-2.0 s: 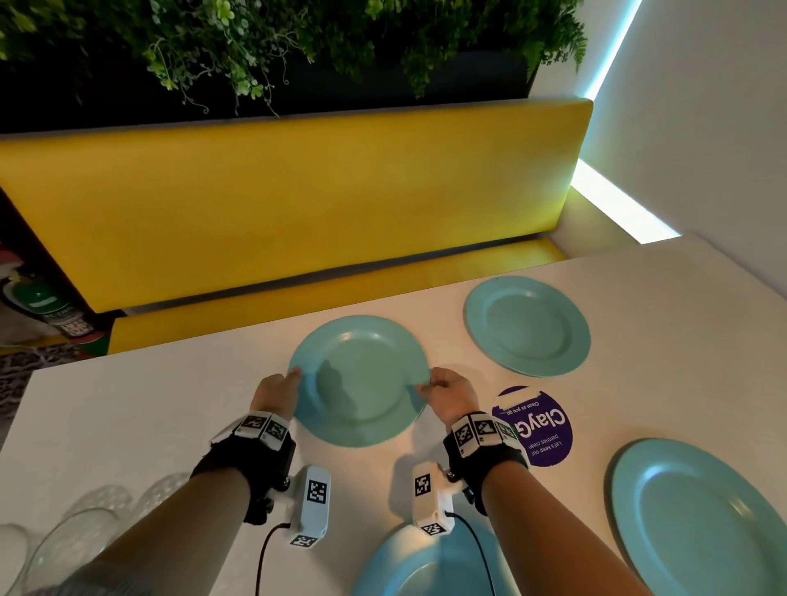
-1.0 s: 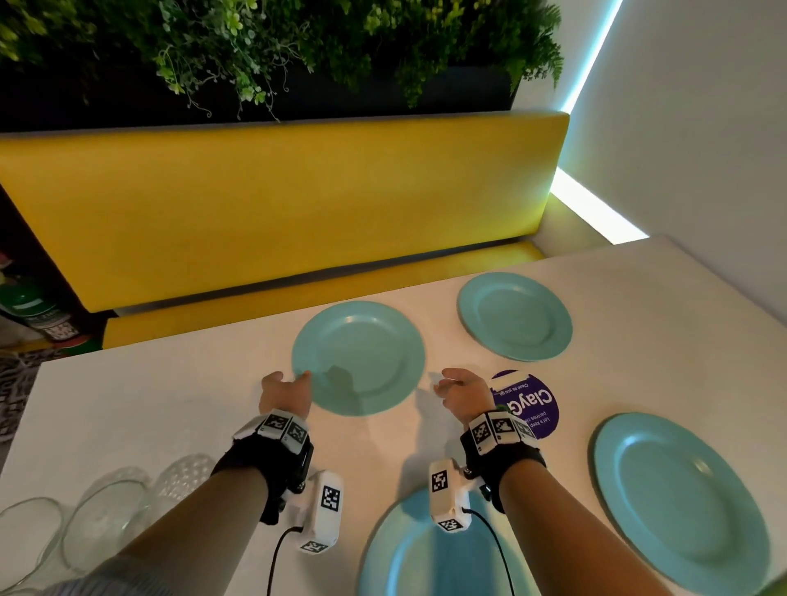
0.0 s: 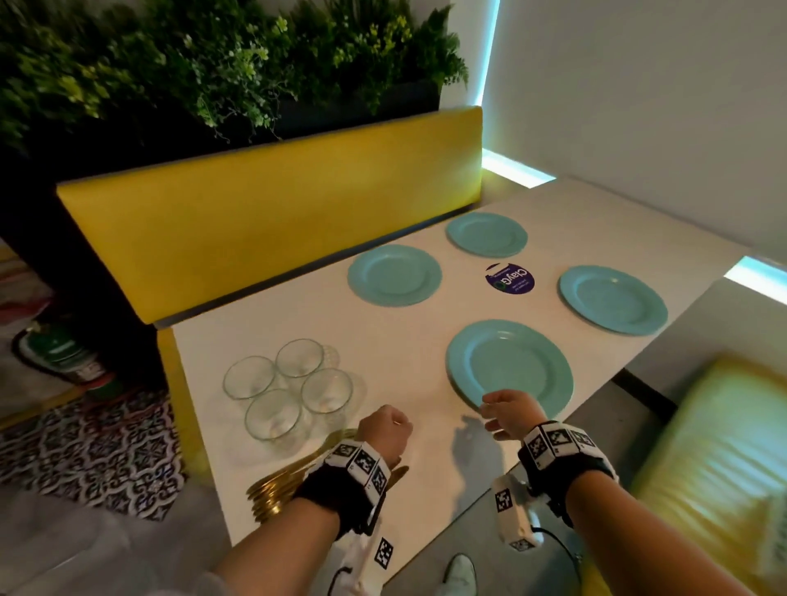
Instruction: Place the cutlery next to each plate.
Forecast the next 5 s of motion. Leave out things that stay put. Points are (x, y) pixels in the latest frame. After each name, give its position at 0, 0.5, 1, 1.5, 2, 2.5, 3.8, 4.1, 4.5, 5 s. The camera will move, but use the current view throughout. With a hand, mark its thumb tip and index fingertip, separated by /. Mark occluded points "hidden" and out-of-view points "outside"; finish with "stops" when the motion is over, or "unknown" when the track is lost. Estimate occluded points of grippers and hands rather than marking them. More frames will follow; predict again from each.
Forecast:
bunch of gold forks and spoons: (295, 476) (295, 476) (314, 474) (321, 455) (353, 440) (429, 400) (381, 360) (388, 351) (391, 349) (395, 354)
gold fork: hidden hidden hidden hidden hidden hidden (430, 407) (433, 402) (440, 404) (457, 404)
left hand: (407, 422)/(405, 421) (331, 469)/(308, 444) (305, 472)/(309, 452) (303, 470)/(312, 447) (338, 452)/(345, 438) (409, 416)/(409, 406) (380, 381)/(385, 388) (384, 378)/(389, 384) (388, 374)/(392, 382) (392, 378)/(394, 384)
right hand: (483, 411)/(482, 404) (452, 432)/(448, 427) (446, 438)/(441, 432) (453, 439)/(449, 434) (454, 432)/(449, 431) (421, 409)/(420, 426) (452, 408)/(449, 408) (453, 401)/(449, 401) (456, 406)/(454, 410) (473, 409)/(469, 411)

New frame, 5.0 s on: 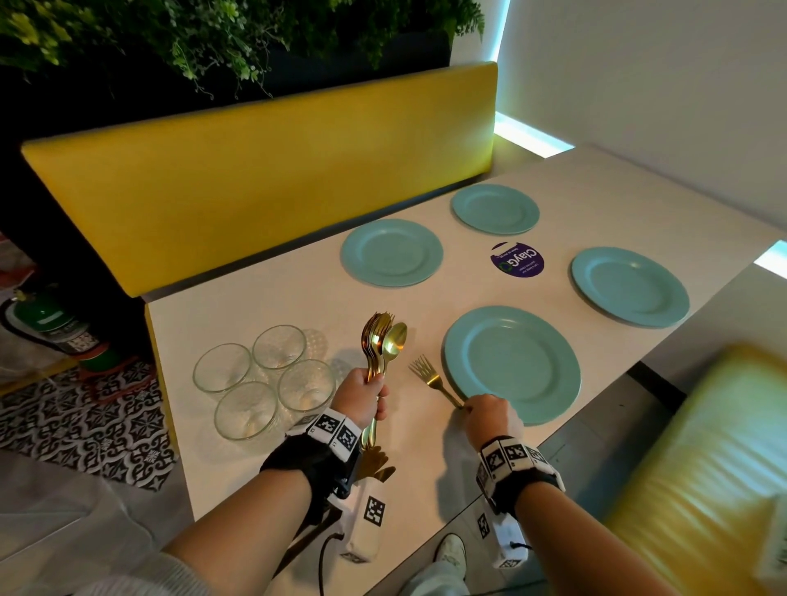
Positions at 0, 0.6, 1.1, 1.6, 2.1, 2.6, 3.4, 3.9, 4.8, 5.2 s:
bunch of gold forks and spoons: (376, 358) (378, 360) (379, 354) (442, 332) (448, 277) (470, 269) (483, 272) (490, 271) (515, 267) (517, 261)
gold spoon: hidden hidden hidden hidden (563, 308) (560, 329) stops
gold fork: hidden hidden hidden hidden hidden hidden hidden hidden (572, 281) (584, 308)
left hand: (381, 371)/(383, 378) (383, 375)/(386, 384) (383, 369)/(390, 377) (443, 342)/(449, 352) (452, 294)/(459, 302) (474, 282)/(480, 283) (483, 286)/(491, 284) (491, 283)/(498, 282) (520, 277)/(522, 279) (521, 269)/(522, 269)
right hand: (470, 406)/(465, 406) (473, 406)/(470, 405) (438, 386)/(442, 395) (451, 343)/(450, 352) (557, 304)/(556, 310) (559, 318)/(562, 326) (560, 319)/(554, 326) (557, 320)/(550, 324) (569, 277)/(571, 283) (585, 306)/(579, 312)

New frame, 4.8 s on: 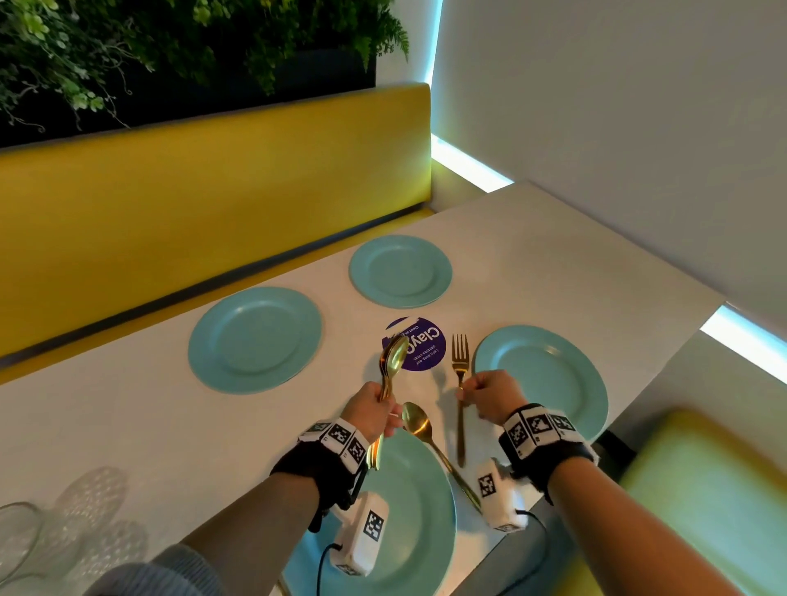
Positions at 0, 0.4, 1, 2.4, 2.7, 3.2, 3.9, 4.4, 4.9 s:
bunch of gold forks and spoons: (387, 379) (394, 367) (406, 367) (418, 343) (417, 338) (425, 333) (420, 336) (397, 349) (356, 371)
gold fork: (461, 396) (477, 425) (484, 422) (479, 438) stops
gold spoon: hidden hidden hidden (548, 336) (589, 342) (572, 346) stops
gold spoon: hidden hidden hidden hidden hidden hidden hidden (419, 340) (364, 407)
left hand: (393, 393)/(395, 396) (398, 378)/(400, 378) (410, 378)/(411, 377) (423, 359)/(425, 360) (426, 351)/(427, 354) (429, 347)/(436, 343) (426, 348)/(428, 347) (403, 366)/(412, 368) (361, 399)/(371, 406)
right hand: (458, 389)/(459, 398) (482, 420)/(475, 427) (492, 405)/(501, 403) (545, 332)/(542, 336) (588, 337)/(591, 342) (579, 344)/(572, 350) (552, 318)/(553, 322) (414, 352)/(408, 358) (375, 390)/(366, 392)

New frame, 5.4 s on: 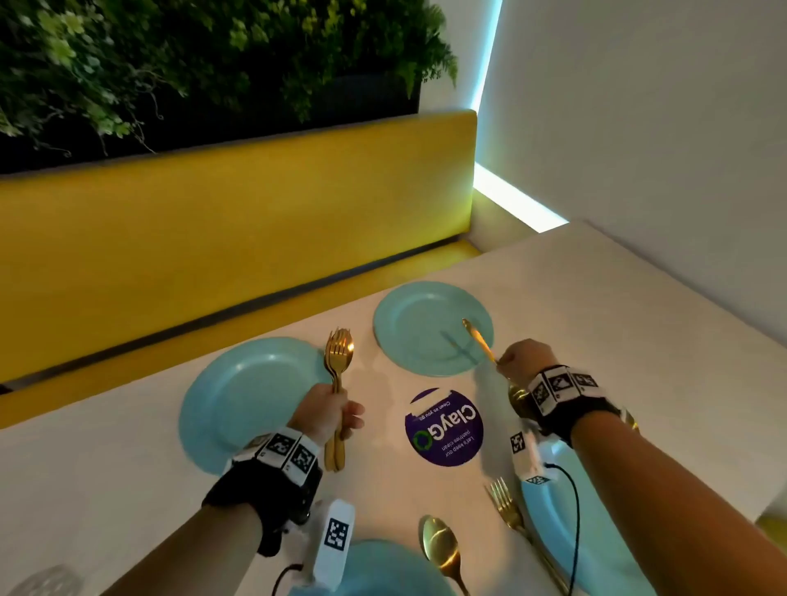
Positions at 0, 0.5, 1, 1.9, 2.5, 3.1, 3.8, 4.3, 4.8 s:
bunch of gold forks and spoons: (337, 379) (341, 354) (345, 346) (335, 357) (307, 430) (286, 471) (248, 379) (254, 371) (256, 368)
gold spoon: (494, 361) (501, 330) (485, 305) (474, 308) stops
gold fork: hidden hidden hidden hidden hidden (287, 527) (364, 375) (362, 349) (361, 338)
left hand: (341, 394)/(351, 399) (347, 366)/(352, 367) (349, 359)/(353, 358) (336, 374)/(344, 369) (317, 442)/(326, 445) (298, 480)/(303, 501) (252, 387)/(259, 390) (258, 377)/(265, 382) (261, 376)/(266, 379)
right hand: (500, 361)/(504, 365) (511, 354)/(511, 346) (483, 307)/(506, 313) (459, 292)/(482, 298) (322, 427)/(312, 425) (313, 481)/(314, 479) (370, 375)/(384, 369) (369, 354)/(384, 360) (370, 341)/(387, 339)

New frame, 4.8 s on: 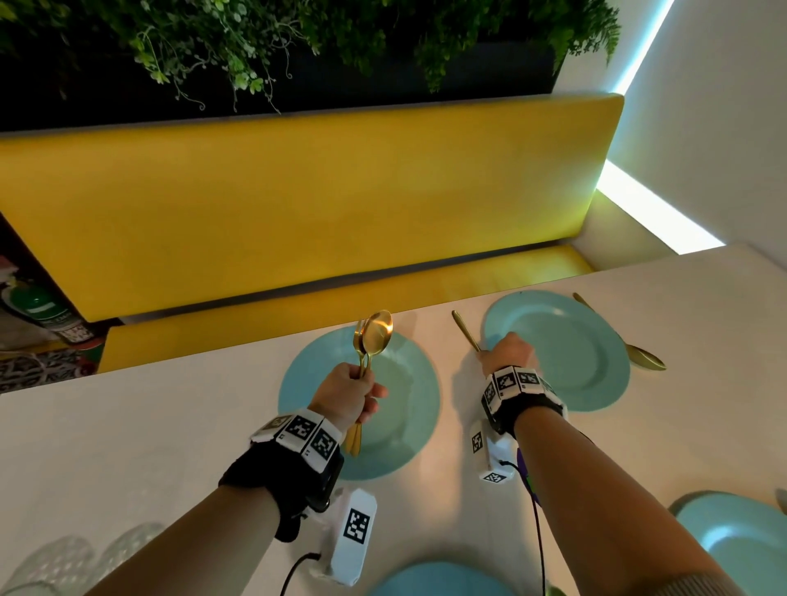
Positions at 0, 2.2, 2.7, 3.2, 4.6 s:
gold fork: hidden (322, 378) (325, 383) (311, 480) (252, 432)
left hand: (369, 372)/(374, 376) (327, 373)/(330, 373) (331, 382)/(333, 381) (311, 486)/(310, 438) (176, 403)/(182, 400)
right hand: (483, 351)/(501, 352) (440, 365)/(449, 358) (446, 340)/(443, 349) (312, 472)/(311, 461) (263, 433)/(272, 438)

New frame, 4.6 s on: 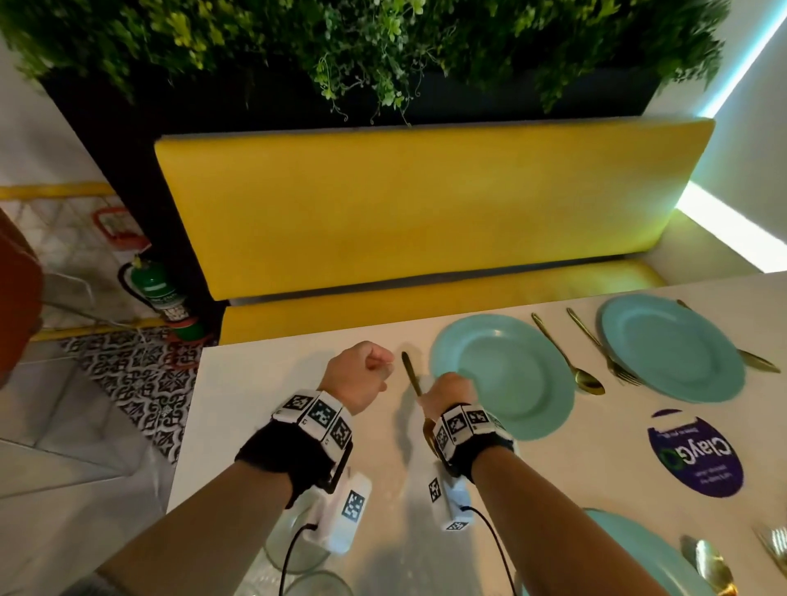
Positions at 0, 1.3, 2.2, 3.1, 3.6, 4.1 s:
gold fork: (419, 393) (428, 371) (402, 435) stops
left hand: (390, 358)/(394, 356) (391, 362)/(396, 359) outside outside outside outside
right hand: (423, 396)/(431, 402) (432, 367)/(447, 367) outside outside outside outside

